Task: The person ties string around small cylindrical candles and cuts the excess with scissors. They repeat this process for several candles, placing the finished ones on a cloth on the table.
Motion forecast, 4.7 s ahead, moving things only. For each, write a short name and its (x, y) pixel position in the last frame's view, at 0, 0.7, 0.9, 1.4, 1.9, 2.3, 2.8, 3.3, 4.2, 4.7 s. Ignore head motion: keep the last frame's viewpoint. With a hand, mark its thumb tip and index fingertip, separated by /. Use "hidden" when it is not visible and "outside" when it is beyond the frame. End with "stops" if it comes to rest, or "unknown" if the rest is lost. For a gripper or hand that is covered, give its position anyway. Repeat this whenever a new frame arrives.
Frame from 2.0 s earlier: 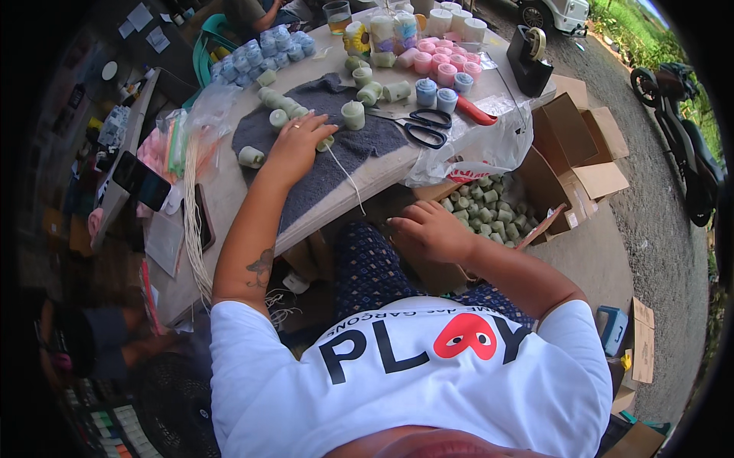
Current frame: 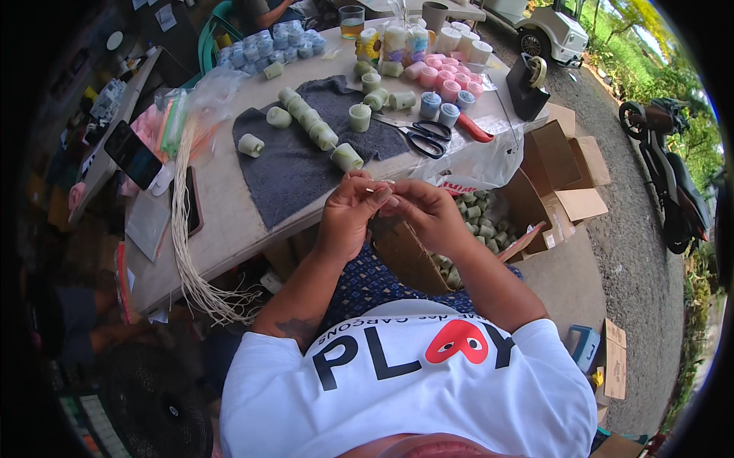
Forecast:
white wick string: (381, 183) (407, 166) (412, 168) (426, 174) (416, 182) (404, 187) (398, 183) (403, 179) (403, 180) (396, 174)
left hand: (380, 192)/(385, 190) (400, 172)/(412, 160) (406, 174)/(420, 159) (419, 180)/(418, 173) (412, 196)/(410, 192) (400, 177)/(398, 175) (391, 169)/(398, 169) (401, 170)/(395, 173) (400, 173)/(391, 178) (395, 168)/(383, 178)
right hand: (390, 200)/(381, 192) (411, 184)/(405, 180) (417, 182)/(412, 177) (434, 186)/(435, 177) (428, 193)/(430, 186) (412, 196)/(409, 191) (404, 185)/(403, 177) (408, 185)/(408, 174) (409, 186)/(407, 179) (402, 190)/(401, 173)

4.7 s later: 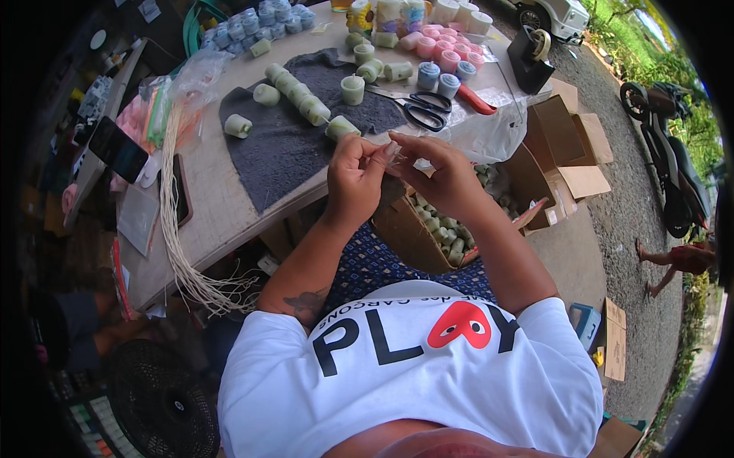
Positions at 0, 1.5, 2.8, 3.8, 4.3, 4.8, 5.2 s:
black-handled scissors: (412, 104) (412, 104) (408, 107) (442, 128) (437, 124) (437, 113) (487, 123)
small pale green candle: (342, 129) (357, 117) (365, 158) (374, 149) (364, 145) (364, 148) (317, 125)
white wick string: (392, 152) (406, 130) (339, 128) (343, 125) (336, 122) (338, 127) (363, 137)
left hand: (391, 146)/(378, 158) (353, 135)/(357, 99) (386, 166)/(373, 147) (386, 153)/(376, 138) (382, 151)/(373, 135) (379, 147)/(370, 131) (346, 120)/(346, 119)
right hand: (399, 170)/(397, 151) (552, 256)/(547, 258) (428, 118)/(431, 115) (419, 164)/(426, 134) (405, 160)/(408, 133) (406, 159)/(410, 125) (438, 198)/(431, 160)

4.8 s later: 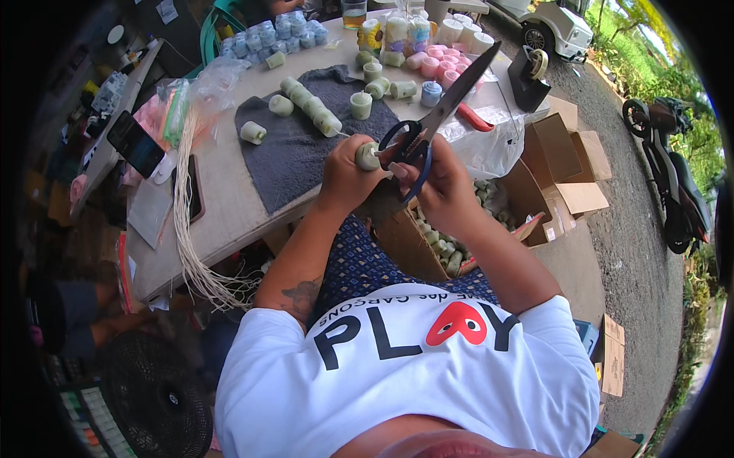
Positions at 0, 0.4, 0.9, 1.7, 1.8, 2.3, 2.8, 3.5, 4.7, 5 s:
black-handled scissors: (430, 124) (472, 131) (369, 186) (456, 163) (455, 163) (413, 112) (427, 122) stops
small pale green candle: (368, 156) (326, 133) (320, 144) hidden hidden hidden hidden hidden hidden hidden
small pale green candle: (329, 126) (329, 126) (329, 126) (329, 126) (329, 126) (327, 120) (345, 136) (350, 142) stops
white wick string: (345, 135) (367, 144) (341, 143) (366, 178) (366, 178) (366, 178) (362, 162) (376, 170) (400, 177) (388, 170)
left hand: (382, 155)/(374, 140) (353, 129)/(353, 129) (303, 129)/(330, 108) (407, 111)/(397, 80) (399, 91)/(392, 65) (307, 125)/(324, 102) (335, 144)/(352, 123) (377, 174)/(374, 171) (395, 170)/(392, 167) (384, 160)/(389, 157)
right hand: (405, 164)/(409, 134) (432, 199)/(427, 166) (382, 214)/(376, 223) (459, 191)/(468, 181) (455, 187)/(466, 177) (418, 144)/(420, 122) (388, 197)/(380, 189) (391, 186)/(389, 178) (407, 180)/(407, 178) (395, 176)/(390, 175)

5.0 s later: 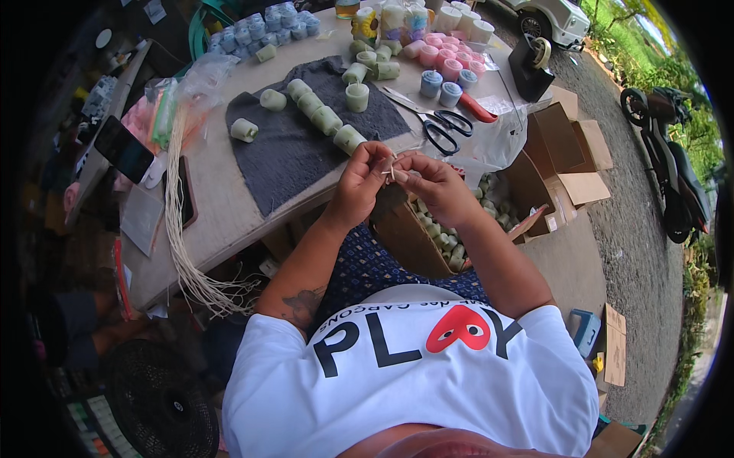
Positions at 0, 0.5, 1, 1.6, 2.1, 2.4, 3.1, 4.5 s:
black-handled scissors: (429, 118) (429, 118) (429, 118) (429, 118) (429, 118) (429, 118) (429, 118) (519, 143)
small pale green candle: (350, 140) (350, 140) (350, 140) (350, 140) (350, 140) (350, 140) (363, 148) (386, 153)
white wick string: (391, 171) (394, 169) (391, 174) (394, 168) (387, 161) (384, 176) (402, 150) (343, 138)
left hand: (385, 158)/(391, 155) (387, 164)/(388, 169) (388, 165)/(380, 170) (390, 160)/(381, 167) (387, 159)/(387, 165) (379, 161)/(372, 165) (351, 163)/(368, 129) (395, 166)/(382, 139)
right hand: (397, 175)/(391, 174) (397, 179)/(393, 175) (398, 178)/(389, 175) (400, 177)/(399, 171) (392, 171)/(387, 168) (394, 189)/(395, 183) (441, 146)/(443, 138) (464, 161)/(514, 113)

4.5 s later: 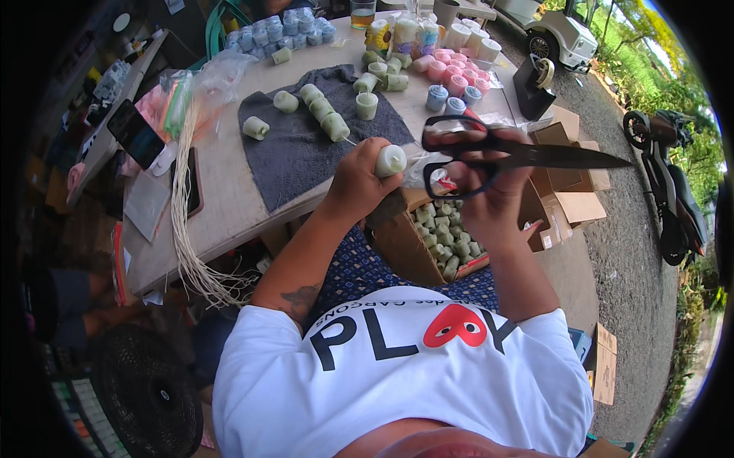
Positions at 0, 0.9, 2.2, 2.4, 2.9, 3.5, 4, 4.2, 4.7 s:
black-handled scissors: (513, 155) (459, 143) (448, 159) (423, 132) (428, 121) stops
white wick string: (351, 142) (353, 141) (358, 165) (358, 165) (358, 165) (369, 166) (386, 173) (388, 173) (392, 171)
left hand: (397, 174)/(386, 147) (400, 169)/(384, 145) (420, 117)/(402, 93) (468, 313)/(472, 276) (521, 415)/(539, 397) (370, 171)/(377, 151) (386, 175)/(382, 178) (383, 176)/(379, 179) (385, 176)/(387, 174)
right hand: (462, 169)/(509, 127) (421, 176)/(452, 133) (441, 186)/(459, 158) (430, 153)/(440, 135) (373, 190)/(352, 171) (391, 191)/(385, 159) (392, 186)/(392, 171) (395, 179)/(393, 175) (397, 184)/(393, 180)

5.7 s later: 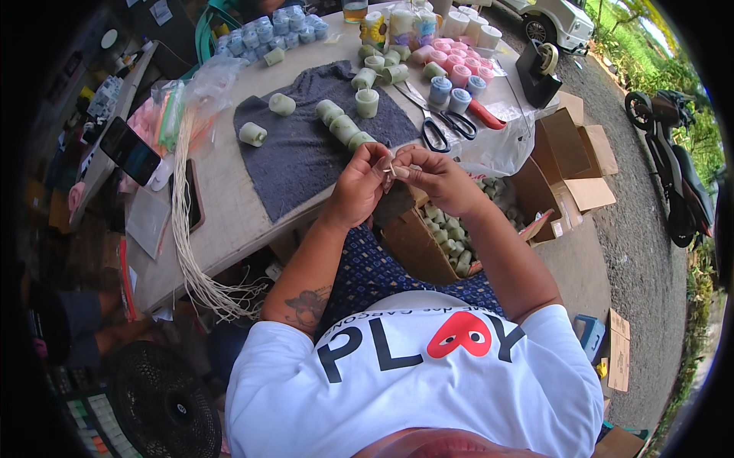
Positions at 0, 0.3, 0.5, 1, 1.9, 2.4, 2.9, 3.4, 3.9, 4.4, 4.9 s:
black-handled scissors: (432, 116) (432, 116) (432, 116) (432, 116) (432, 116) (432, 116) (432, 116) (432, 116) (432, 116) (426, 110) (448, 125)
small pale green candle: (361, 142) (361, 142) (361, 142) (361, 142) (361, 142) (361, 142) (361, 142) (371, 154) (379, 155) (370, 163) (395, 164)
white wick string: (390, 172) (390, 169) (389, 172) (399, 170) (400, 159) (390, 162) (396, 167) (393, 179) (388, 161) (373, 154) (358, 148)
left hand: (382, 155)/(389, 153) (382, 158)/(388, 158) (383, 156)/(384, 163) (394, 161)/(387, 167) (385, 155)/(378, 160) (388, 161)/(383, 164) (386, 164)/(378, 168) (353, 154)/(377, 137) (382, 171)/(373, 135) (390, 177)/(375, 135) (408, 177)/(399, 143)
right hand: (397, 170)/(393, 174) (396, 174)/(393, 169) (396, 174)/(395, 166) (405, 173)/(397, 170) (416, 167)/(416, 155) (402, 176)/(395, 163) (416, 183)/(409, 174) (427, 168)/(420, 153) (373, 162)/(364, 145) (429, 125)/(439, 108) (455, 156)/(455, 125)

